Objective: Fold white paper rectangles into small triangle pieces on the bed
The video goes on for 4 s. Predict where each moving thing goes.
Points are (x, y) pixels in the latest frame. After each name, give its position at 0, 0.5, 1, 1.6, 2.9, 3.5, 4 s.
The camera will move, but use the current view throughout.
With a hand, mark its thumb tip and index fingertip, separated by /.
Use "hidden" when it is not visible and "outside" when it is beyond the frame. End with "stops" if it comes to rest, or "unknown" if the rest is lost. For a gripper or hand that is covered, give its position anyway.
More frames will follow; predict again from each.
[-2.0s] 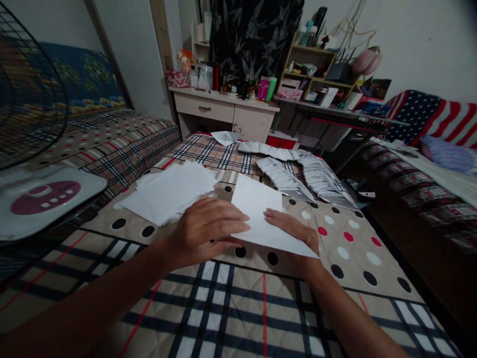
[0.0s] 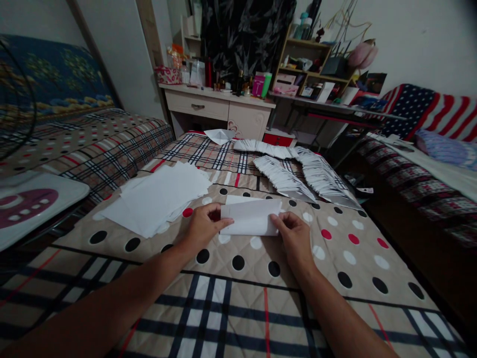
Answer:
left hand: (233, 220)/(227, 217) (230, 212)/(225, 221) (230, 209)/(226, 213) stops
right hand: (272, 215)/(277, 223) (268, 210)/(264, 211) (267, 211)/(268, 212) (272, 210)/(268, 211) (274, 210)/(276, 219) (274, 210)/(276, 220) (273, 210)/(279, 223)

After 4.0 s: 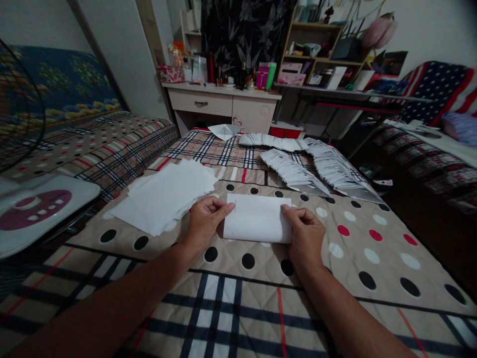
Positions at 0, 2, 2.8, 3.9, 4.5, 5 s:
white paper sheet being folded: (258, 218) (257, 222) (246, 217) (249, 219) (252, 206) (250, 223)
right hand: (284, 205)/(291, 219) (194, 232)/(222, 195) (269, 244)/(266, 219) (271, 243)/(266, 218) (273, 219)/(258, 212) (271, 231)/(252, 228)

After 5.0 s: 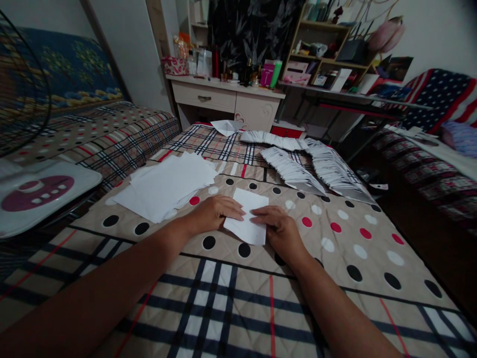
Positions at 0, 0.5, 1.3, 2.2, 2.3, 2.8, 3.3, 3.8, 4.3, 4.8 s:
white paper sheet being folded: (248, 216) (251, 204) (251, 203) (258, 201) (258, 202) (257, 202) (256, 202) (257, 203) stops
left hand: (238, 219)/(246, 222) (239, 213)/(241, 213) (243, 204)/(237, 200) (246, 194)/(245, 195) (247, 195)/(245, 195) (248, 196)/(246, 201) (246, 195)/(244, 200) (246, 194)/(244, 199) (246, 193)/(243, 196) (246, 195)/(237, 197)
right hand: (268, 224)/(250, 220) (264, 216)/(261, 226) (264, 207)/(267, 214) (277, 200)/(278, 203) (277, 200)/(279, 204) (275, 199)/(275, 199) (275, 200)/(276, 203) (276, 199)/(279, 206) stops

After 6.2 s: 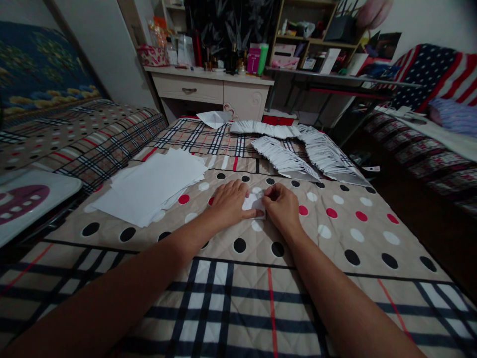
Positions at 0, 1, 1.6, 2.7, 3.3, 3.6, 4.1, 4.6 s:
white paper sheet being folded: (253, 204) (254, 205) (253, 201) (246, 196) (241, 181) (248, 181) (259, 182) (244, 186)
left hand: (262, 213)/(248, 198) (254, 210)/(246, 197) (253, 207)/(246, 196) (234, 184)/(229, 185) (265, 202)/(259, 195) (246, 184)/(238, 198) (211, 165)/(212, 187) (248, 181)/(238, 168)
right hand: (268, 200)/(267, 197) (262, 218)/(268, 222) (247, 205)/(252, 195) (261, 202)/(264, 201) (254, 193)/(256, 211) (258, 194)/(256, 207) (268, 195)/(273, 213) (253, 207)/(259, 218)

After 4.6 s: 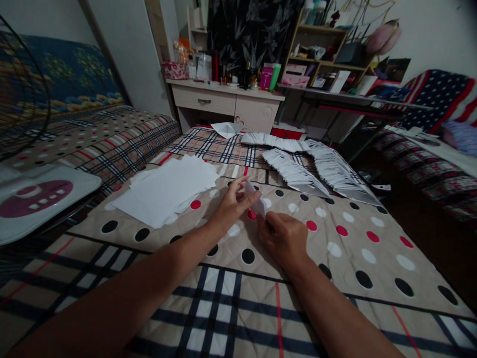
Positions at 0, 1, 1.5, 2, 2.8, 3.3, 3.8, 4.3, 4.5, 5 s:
white paper sheet being folded: (255, 197) (265, 205) (268, 204) (263, 209) stops
left hand: (260, 192)/(250, 178) (236, 202)/(246, 181) (248, 213)/(258, 218) unknown
right hand: (263, 217)/(268, 230) (284, 201)/(281, 216) (284, 202)/(281, 211) (274, 216)/(276, 213) (275, 225)/(274, 223) (274, 225)/(274, 224) stops

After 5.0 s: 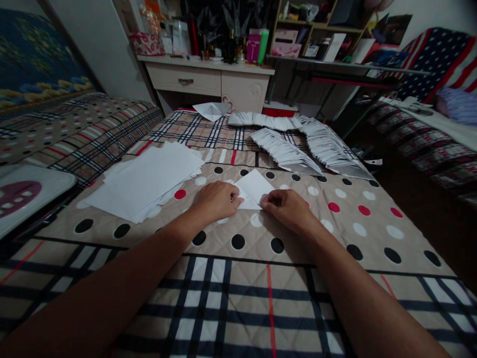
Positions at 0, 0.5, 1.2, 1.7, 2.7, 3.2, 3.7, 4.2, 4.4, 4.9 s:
left hand: (240, 200)/(230, 204) (239, 201)/(226, 200) (245, 189)/(235, 187) (252, 213)/(251, 207) (250, 206)/(247, 203) (250, 209)/(250, 206) (251, 206)/(251, 208) stops
right hand: (263, 205)/(264, 207) (259, 209)/(264, 208) (260, 208)/(265, 209) (260, 206)/(266, 207) (279, 198)/(269, 191) (270, 215)/(261, 217) (267, 212)/(260, 212) (266, 214)/(259, 213) (265, 207)/(259, 208) (262, 199)/(265, 198)

